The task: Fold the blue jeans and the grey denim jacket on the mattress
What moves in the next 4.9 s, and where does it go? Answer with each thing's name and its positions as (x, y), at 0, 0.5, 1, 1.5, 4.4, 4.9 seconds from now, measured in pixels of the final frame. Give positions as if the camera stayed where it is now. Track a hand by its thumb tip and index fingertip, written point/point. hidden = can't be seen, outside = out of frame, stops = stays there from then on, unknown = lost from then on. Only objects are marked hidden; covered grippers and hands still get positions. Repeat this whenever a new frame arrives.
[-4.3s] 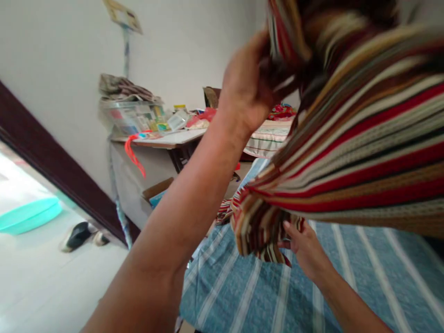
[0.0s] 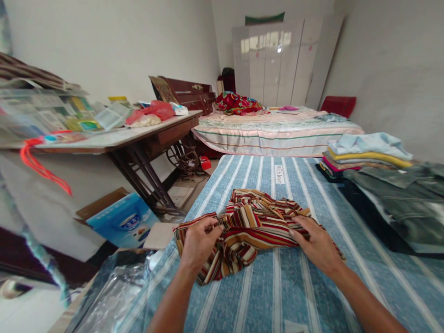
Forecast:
red, brown and cream striped shirt: (253, 231) (263, 235) (276, 239) (286, 244) (284, 251) (274, 257)
left hand: (222, 226)/(222, 229) (288, 263)/(284, 268) (251, 239)/(257, 240) (256, 241)/(264, 215) (179, 202)/(177, 199) unknown

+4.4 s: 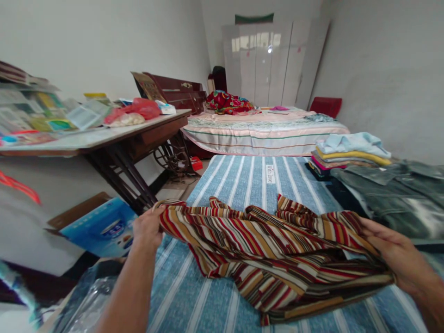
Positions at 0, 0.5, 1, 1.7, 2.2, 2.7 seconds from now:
red, brown and cream striped shirt: (274, 254) (266, 260) (253, 253) (213, 256) (205, 252) (210, 261)
right hand: (359, 239)/(351, 220) (376, 240)/(372, 220) (293, 196)/(285, 171) (305, 252)/(297, 236) (272, 217)/(263, 222) (253, 286)/(246, 290)

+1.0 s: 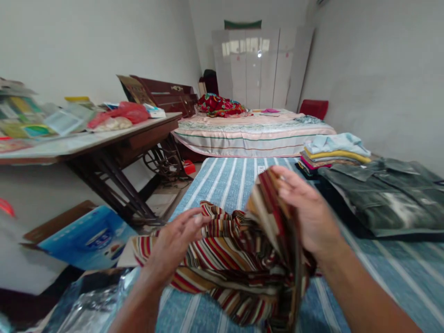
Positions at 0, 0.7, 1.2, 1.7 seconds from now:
red, brown and cream striped shirt: (239, 254) (203, 261) (195, 258) (200, 267)
left hand: (195, 219)/(189, 216) (150, 237)/(149, 220) (128, 234)/(127, 214) (136, 246)/(138, 236)
right hand: (276, 197)/(269, 173) (294, 251)/(286, 236) (262, 218)/(254, 224) (244, 288)/(237, 293)

